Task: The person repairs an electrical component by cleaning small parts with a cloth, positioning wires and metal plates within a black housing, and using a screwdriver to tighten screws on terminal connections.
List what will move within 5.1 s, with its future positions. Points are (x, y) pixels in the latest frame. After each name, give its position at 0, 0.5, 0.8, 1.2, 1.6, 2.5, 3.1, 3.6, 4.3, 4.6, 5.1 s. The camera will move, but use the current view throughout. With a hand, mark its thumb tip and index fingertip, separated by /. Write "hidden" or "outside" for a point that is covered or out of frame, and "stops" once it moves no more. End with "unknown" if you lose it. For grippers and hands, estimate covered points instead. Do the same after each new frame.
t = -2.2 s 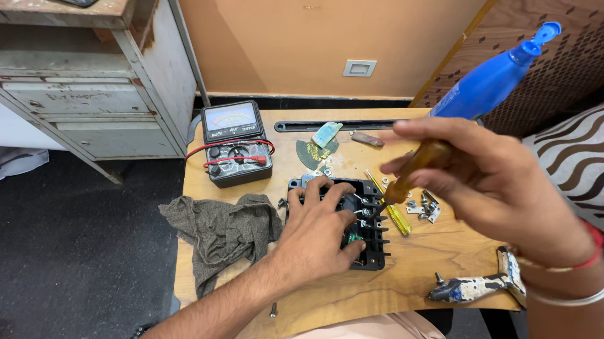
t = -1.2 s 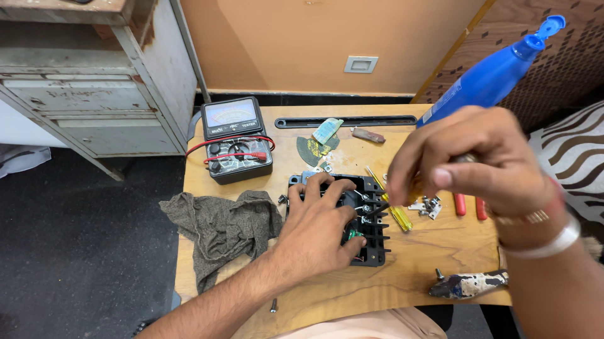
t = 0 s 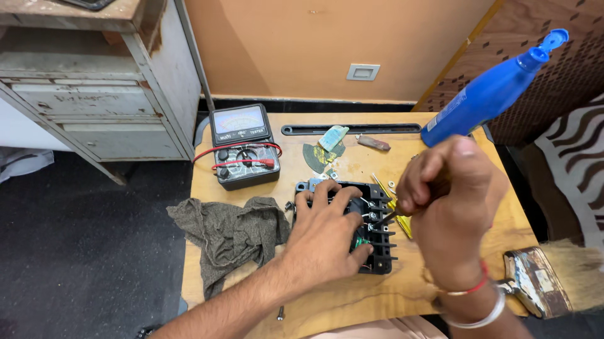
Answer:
amber-handled screwdriver: (408, 205) (415, 196) (418, 200) (406, 208) (408, 202) (406, 202) (399, 206) (424, 217) (474, 250) (455, 254) (443, 246)
grey-brown cloth: (231, 234) (231, 234) (231, 234) (231, 234) (231, 234) (231, 234) (231, 234) (231, 234) (231, 234) (250, 239) (239, 224)
left hand: (364, 256)/(348, 228) (363, 254)/(348, 226) (365, 254)/(351, 226) (363, 255)/(350, 226) (364, 257)/(350, 227) (364, 255)/(350, 228) (365, 253)/(349, 224) (367, 259)/(351, 229) (333, 198)/(329, 181) (266, 217)/(267, 203) (261, 252)/(261, 216)
right hand: (470, 147)/(436, 178) (487, 125)/(456, 164) (500, 131)/(466, 175) (455, 176)/(429, 204) (480, 135)/(452, 179) (454, 188)/(454, 217) (447, 163)/(450, 193) (506, 163)/(462, 202) (432, 265)/(431, 247) (424, 261)/(429, 239) (426, 255)/(429, 231)

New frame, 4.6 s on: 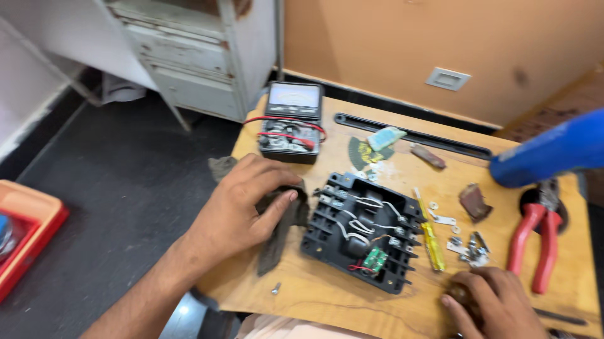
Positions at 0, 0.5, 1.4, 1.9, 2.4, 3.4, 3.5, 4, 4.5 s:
amber-handled screwdriver: (486, 303) (472, 291) (520, 286) stops
grey-brown cloth: (269, 212) (266, 197) (227, 197) (247, 196) (282, 198) (336, 218) (338, 215) (329, 229) (340, 230)
black electrical housing with wires: (361, 233) (361, 233) (361, 233) (372, 251) (376, 258) stops
left hand: (291, 197)/(295, 183) (279, 229)/(289, 196) (222, 162)/(230, 158) (248, 170)/(250, 162) (297, 196)/(291, 166) (329, 218)/(321, 194) (345, 220)/(333, 191) (331, 215)/(327, 196) (341, 218)/(337, 199)
right hand: (447, 298)/(460, 277) (452, 293)/(464, 268) (398, 179)/(401, 169) (375, 230)/(371, 198) (364, 185)/(366, 179) (352, 217)/(351, 215) (350, 221)/(347, 216) (431, 239)/(428, 211) (462, 258)/(474, 227)

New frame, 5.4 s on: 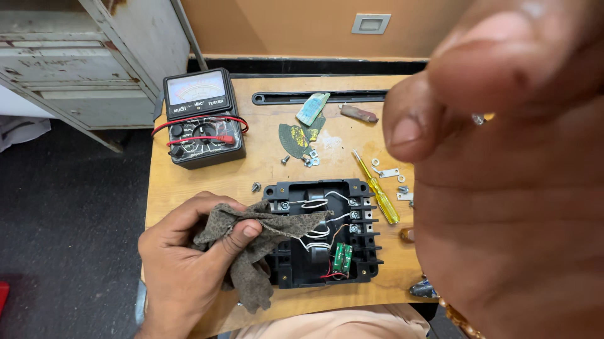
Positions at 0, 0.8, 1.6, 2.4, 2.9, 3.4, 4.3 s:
grey-brown cloth: (253, 240) (260, 232) (268, 214) (276, 213) (272, 224) (271, 228) (216, 241)
small metal terminal plate: hidden hidden hidden hidden (275, 234) (281, 229) (291, 219)
left hand: (255, 228)/(242, 215) (253, 216)/(245, 192) (256, 212)/(254, 187) (279, 222)/(268, 200) (273, 229)/(274, 207) (275, 236)/(270, 221) (204, 227)/(202, 206)
right hand: (371, 237)/(390, 177) (272, 260)/(276, 203) (286, 247)/(287, 203) (291, 227)/(287, 207) (300, 225)/(305, 204) (293, 233)/(293, 216) (323, 215)/(325, 198)

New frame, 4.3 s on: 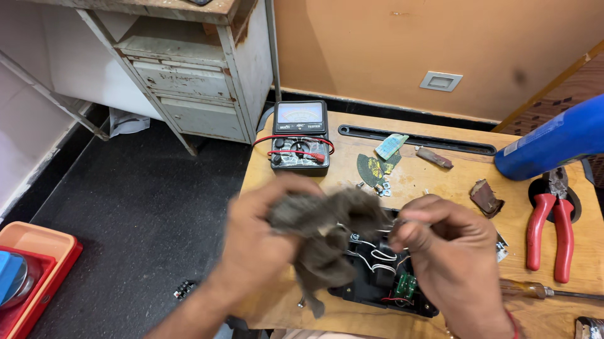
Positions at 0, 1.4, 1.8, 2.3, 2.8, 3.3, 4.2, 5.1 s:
grey-brown cloth: (326, 231) (374, 140) stops
small metal terminal plate: (396, 224) (352, 261) (338, 247) (324, 235) (329, 233) (337, 233) (340, 235) (346, 236)
left hand: (315, 218)/(319, 200) (345, 247)/(347, 266) (327, 249)/(327, 255) (316, 239)/(313, 247) (323, 237)/(319, 244) (327, 236)/(324, 245) (328, 240)/(325, 247) (338, 241)/(335, 250)
right hand: (406, 233)/(410, 218) (376, 265)/(384, 254) (362, 256)/(370, 245) (366, 269)/(376, 248) (373, 257)/(387, 239) (372, 256)/(387, 243) stops

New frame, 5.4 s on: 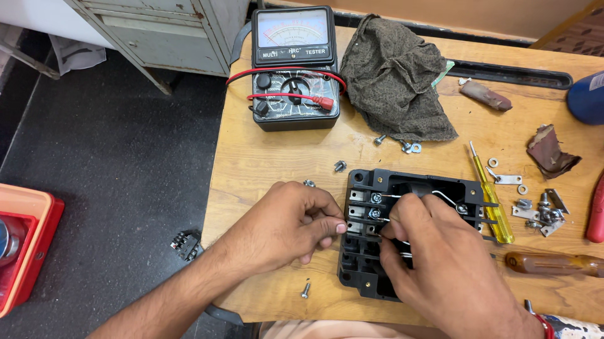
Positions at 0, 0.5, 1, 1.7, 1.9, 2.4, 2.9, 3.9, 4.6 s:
short screw with washer: (340, 166) (340, 166) (340, 166) (340, 166) (340, 166) (343, 163) (367, 197) (393, 216) (368, 214)
left hand: (345, 229)/(339, 234) (345, 227)/(340, 232) (344, 218)/(339, 223) (334, 176)/(323, 170) (331, 175)/(321, 171) (340, 174)/(333, 163) (362, 207)/(358, 201) (383, 225)/(376, 213) (357, 223)/(355, 212)
right hand: (389, 247)/(405, 228) (389, 244)/(408, 228) (390, 250)/(408, 230) (429, 263)/(461, 267) (428, 265)/(461, 272) (425, 267)/(450, 272) (435, 239)/(439, 217) (404, 240)/(404, 198) (393, 238)/(390, 194)

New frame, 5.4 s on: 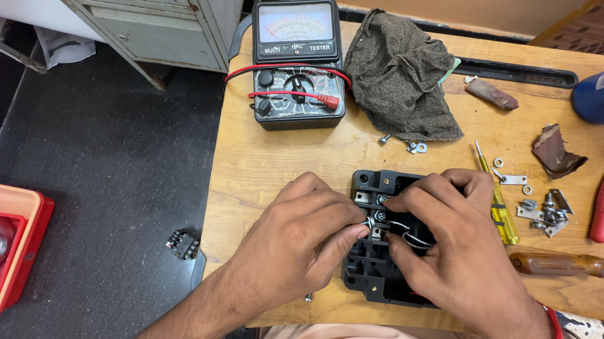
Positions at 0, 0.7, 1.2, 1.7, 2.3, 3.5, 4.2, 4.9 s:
short screw with washer: (369, 223) (368, 225) (367, 226) (366, 229) (359, 231) (392, 246) (392, 254) (373, 239)
left hand: (363, 237)/(359, 225) (363, 238)/(359, 226) (362, 239)/(359, 225) (361, 242)/(358, 227) (353, 245)/(350, 233) (385, 260)/(382, 243) (376, 265)/(378, 245) (340, 247)/(339, 238)
right hand: (393, 243)/(393, 208) (393, 234)/(394, 204) (395, 246)/(404, 227) (398, 253)/(398, 233) (396, 256)/(396, 234) (413, 258)/(410, 234) (403, 266)/(402, 242) (394, 260)/(390, 239)

